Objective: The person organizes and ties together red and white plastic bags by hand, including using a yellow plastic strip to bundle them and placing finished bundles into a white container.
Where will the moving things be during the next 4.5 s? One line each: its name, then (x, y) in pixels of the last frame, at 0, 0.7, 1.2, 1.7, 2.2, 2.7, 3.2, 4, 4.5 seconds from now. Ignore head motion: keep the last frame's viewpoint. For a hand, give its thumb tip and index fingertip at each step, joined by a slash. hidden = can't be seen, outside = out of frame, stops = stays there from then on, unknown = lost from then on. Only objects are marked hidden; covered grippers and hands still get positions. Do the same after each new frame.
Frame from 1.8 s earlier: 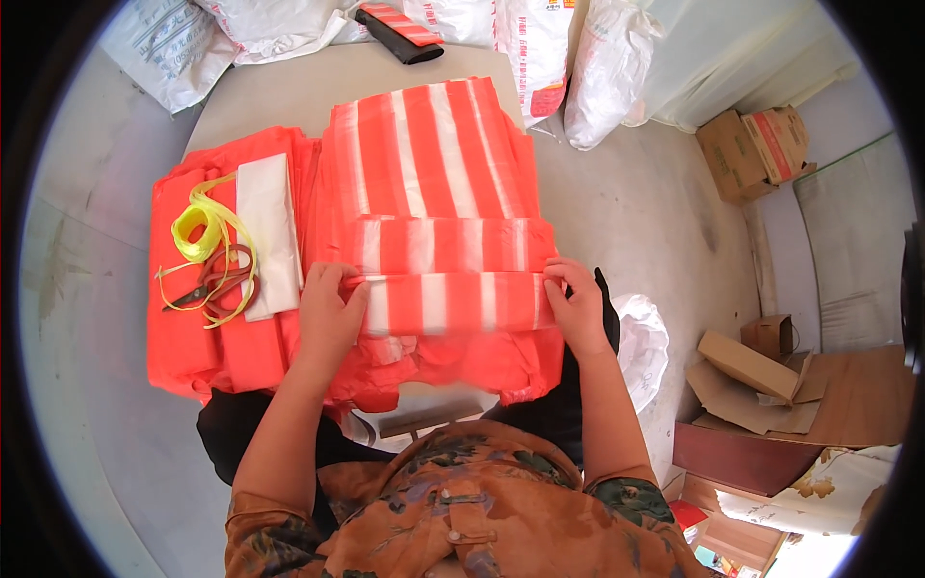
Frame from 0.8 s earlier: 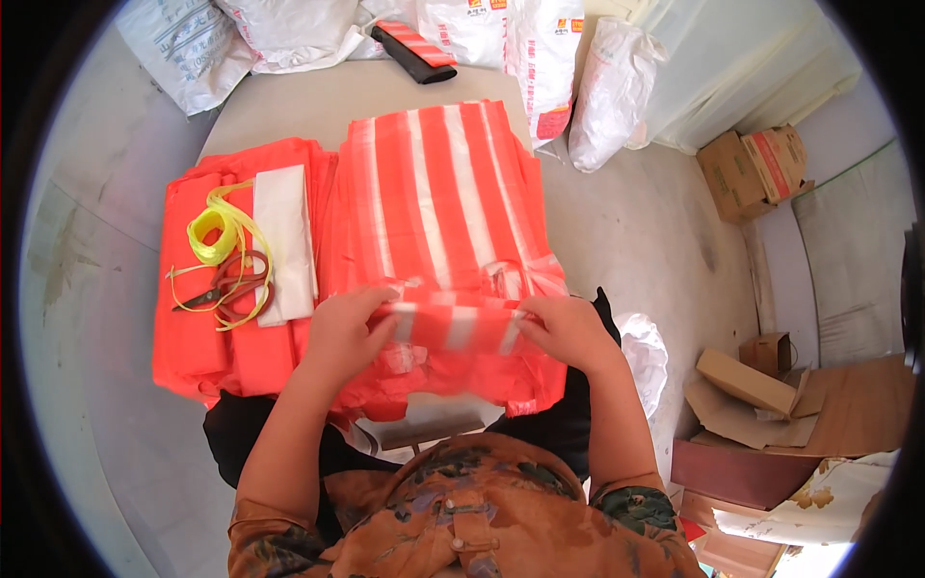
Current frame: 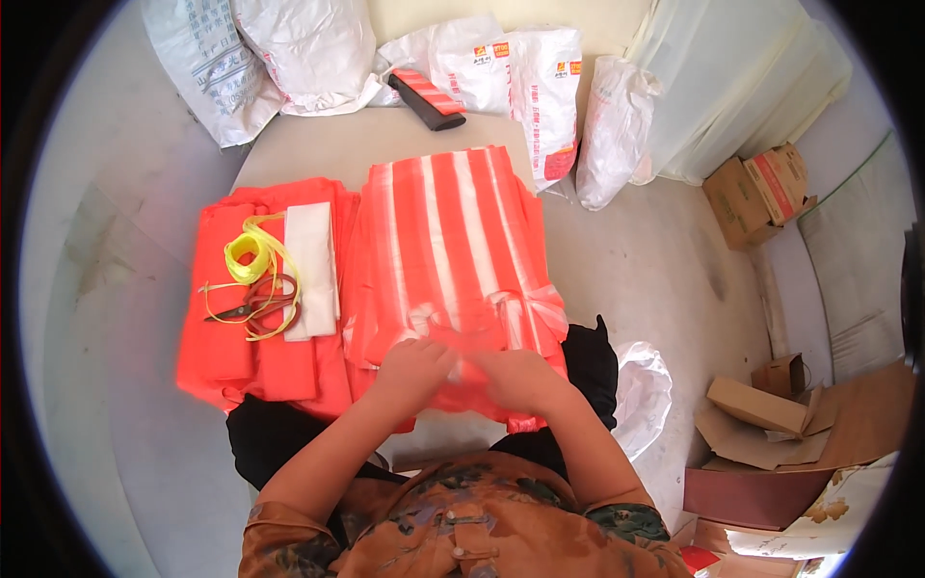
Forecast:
red and white striped bag bundle: (462, 368) (434, 396) (421, 376) (294, 408) (308, 410) (299, 406) (295, 403) (331, 365) (451, 303)
left hand: (442, 371)/(451, 351) (430, 427)/(430, 397) (425, 427)/(403, 385) (308, 425)/(297, 388) (313, 417)/(298, 391) (309, 418)/(290, 392) (294, 405)/(279, 373) (321, 371)/(335, 336) (451, 295)/(442, 268)
right hand: (492, 382)/(477, 357) (465, 385)/(478, 355) (426, 376)/(446, 322) (371, 485)/(356, 394) (373, 474)/(360, 413) (378, 466)/(361, 415) (442, 323)/(431, 288) (394, 363)/(378, 360) (547, 321)/(541, 316)

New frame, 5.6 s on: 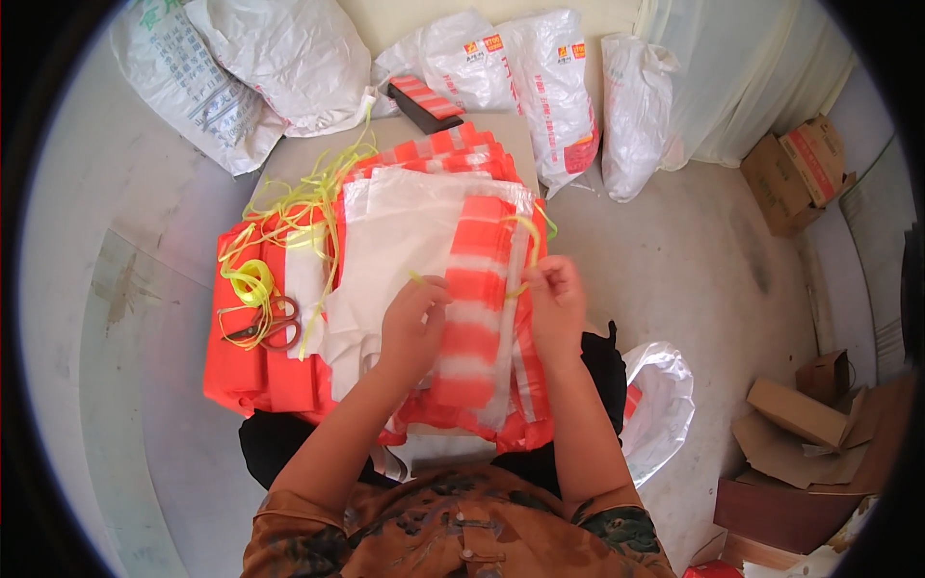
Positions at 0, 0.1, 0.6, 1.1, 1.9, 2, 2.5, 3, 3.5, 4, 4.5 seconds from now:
yellow plastic tying strip: (513, 293) (489, 257) (466, 283) (455, 275) (466, 286) (464, 287) (465, 289) (453, 289) (459, 283) (478, 300) (468, 287)
left hand: (440, 307)/(445, 298) (444, 310)/(451, 297) (446, 306)/(453, 285) (453, 285)/(450, 281) (449, 289)/(454, 282) (445, 288)/(451, 282) (419, 286)/(426, 282) (419, 286)/(424, 285) (457, 302)/(455, 304) (457, 297)/(471, 281) (458, 288)/(455, 288)
right hand: (530, 269)/(525, 267) (498, 273)/(494, 267) (457, 293)/(450, 286) (468, 292)/(464, 275) (472, 293)/(471, 282) (472, 292)/(471, 280) (494, 295)/(492, 281) (468, 289)/(472, 291) (467, 295)/(469, 291) (465, 296)/(467, 292) (471, 296)/(466, 282)

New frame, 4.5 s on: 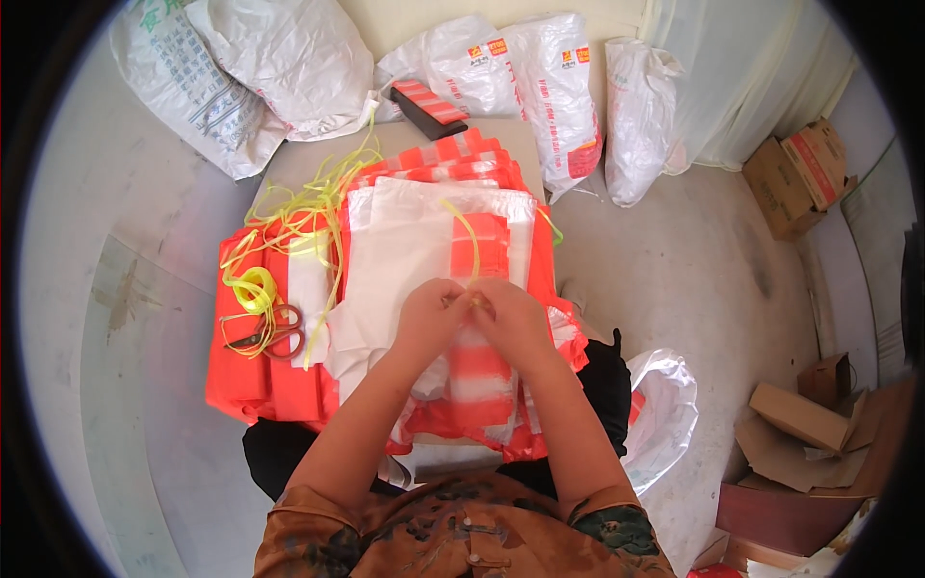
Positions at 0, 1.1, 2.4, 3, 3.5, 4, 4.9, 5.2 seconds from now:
red and white striped bag bundle: (480, 318) (480, 321) (457, 334) (477, 382) (509, 404) (666, 412) (605, 430) (609, 434)
yellow plastic tying strip: (476, 296) (474, 303) (453, 317) (480, 389) (508, 414) (663, 415) (607, 428) (611, 433)
left hand: (465, 297)/(462, 298) (461, 302)/(461, 298) (461, 335)/(463, 310) (479, 378)/(477, 350) (507, 390)/(506, 366) (583, 442)/(577, 368) (508, 446)/(523, 425) (508, 444)/(522, 424)
right hand: (479, 306)/(474, 292) (478, 310)/(472, 294) (490, 333)/(493, 287) (496, 436)/(503, 391) (517, 432)/(530, 386) (645, 453)/(656, 412) (587, 457)/(597, 451) (592, 467)/(606, 462)

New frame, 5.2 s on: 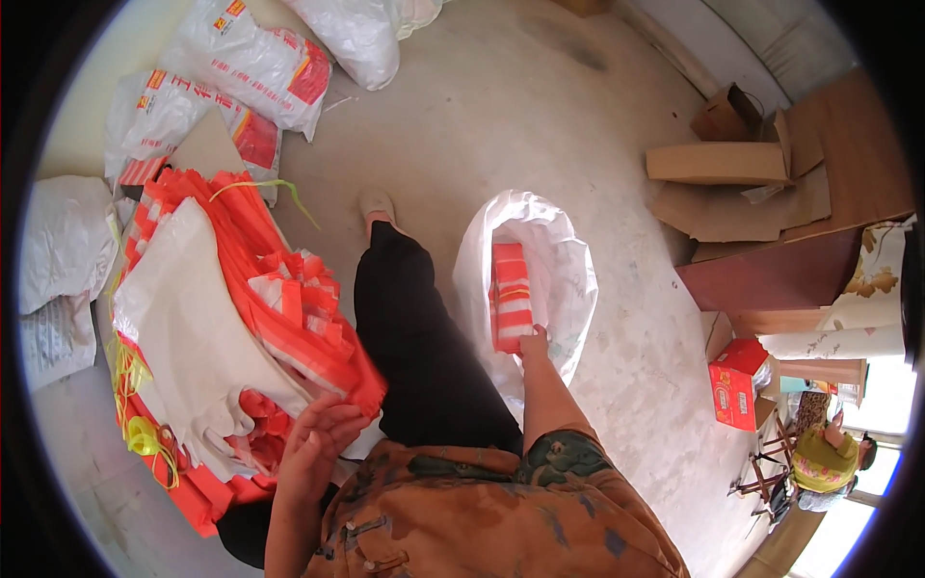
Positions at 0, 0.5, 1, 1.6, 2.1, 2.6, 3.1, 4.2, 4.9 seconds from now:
red and white striped bag bundle: (512, 296) (470, 271) stops
yellow plastic tying strip: (513, 293) (488, 288) hidden hidden hidden hidden hidden hidden hidden
bunch of yellow plastic strips: (129, 370) (129, 370) (129, 370) (129, 370) (114, 339) (127, 326) (107, 358) (186, 384) (175, 407)
left hand: (311, 435)/(334, 395) (313, 452)/(334, 410) (219, 457)/(211, 435) (177, 413)/(150, 401) (158, 341)/(116, 321) (153, 322)/(149, 313) (121, 372)/(105, 361) (151, 320)/(145, 308) (116, 342)/(114, 344)
right hand: (519, 336)/(531, 321) (495, 332)/(500, 326) (418, 227)/(412, 199) (284, 301)/(253, 273) (413, 261)/(420, 230) (391, 268)/(396, 238) (399, 262)/(404, 248) (400, 264)/(404, 254) (392, 263)/(399, 255)

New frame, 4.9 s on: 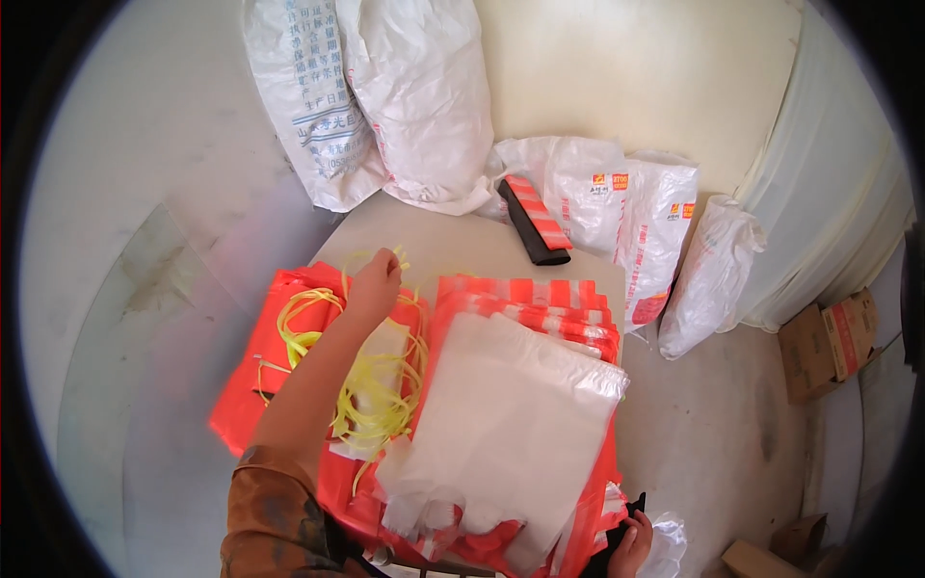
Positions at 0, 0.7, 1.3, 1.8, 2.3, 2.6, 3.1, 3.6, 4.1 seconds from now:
bunch of yellow plastic strips: (379, 390) (378, 387) (366, 385) (371, 392) (371, 392) (371, 392) (374, 398) (373, 365) (359, 365)
yellow-green plastic strip: (628, 393) (628, 393) (628, 393) (703, 447) outside (345, 428) hidden hidden hidden
left hand: (399, 276)/(394, 272) (400, 315)/(404, 300) (382, 356)/(395, 333) (409, 471)/(430, 437) outside (353, 400)/(364, 406) (346, 423)/(320, 381) (396, 407)/(406, 385) (419, 365)/(421, 335)
right hand: (632, 525)/(629, 518) (629, 530)/(624, 524) (613, 408)/(622, 393) (677, 448)/(667, 449) (576, 553)/(555, 553) (518, 530)/(507, 503) (605, 541)/(609, 530) (604, 544)/(608, 538) (605, 548)/(606, 544)

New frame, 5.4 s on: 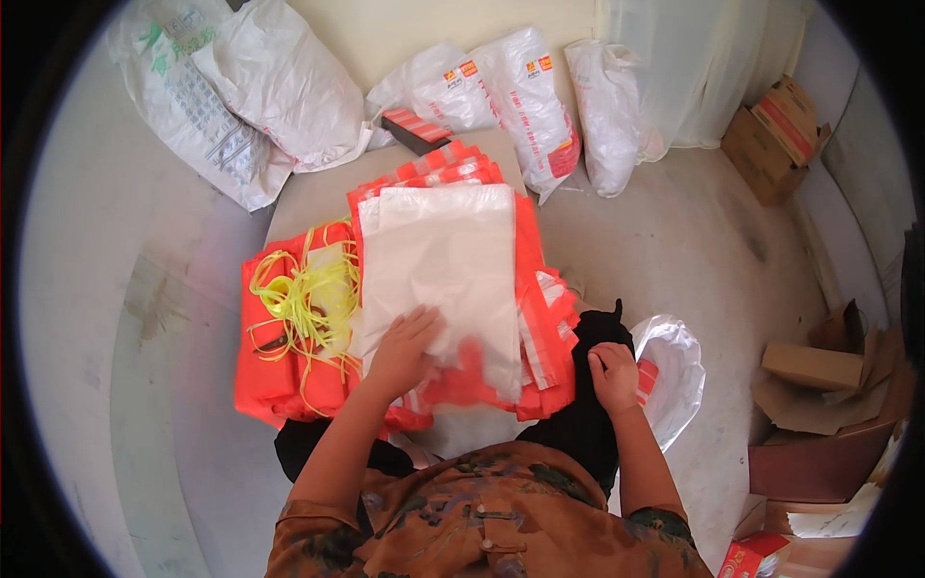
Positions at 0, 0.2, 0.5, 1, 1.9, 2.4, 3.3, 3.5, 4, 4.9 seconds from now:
left hand: (425, 352)/(440, 323) (420, 334)/(426, 316) (416, 314)/(418, 310) (361, 422)/(363, 415) (317, 455)/(301, 443) (317, 452)/(301, 442) (320, 462)/(301, 449) (324, 457)/(304, 443) (328, 455)/(307, 441) (296, 428)/(294, 427)
right hand: (593, 357)/(593, 354) (591, 356)/(592, 354) (593, 353)/(593, 350) (591, 378)/(596, 369) (614, 300)/(616, 299) (591, 333)/(593, 325) (601, 328)/(603, 319) (610, 320)/(612, 313) (613, 325)/(613, 319) (617, 334)/(622, 323)

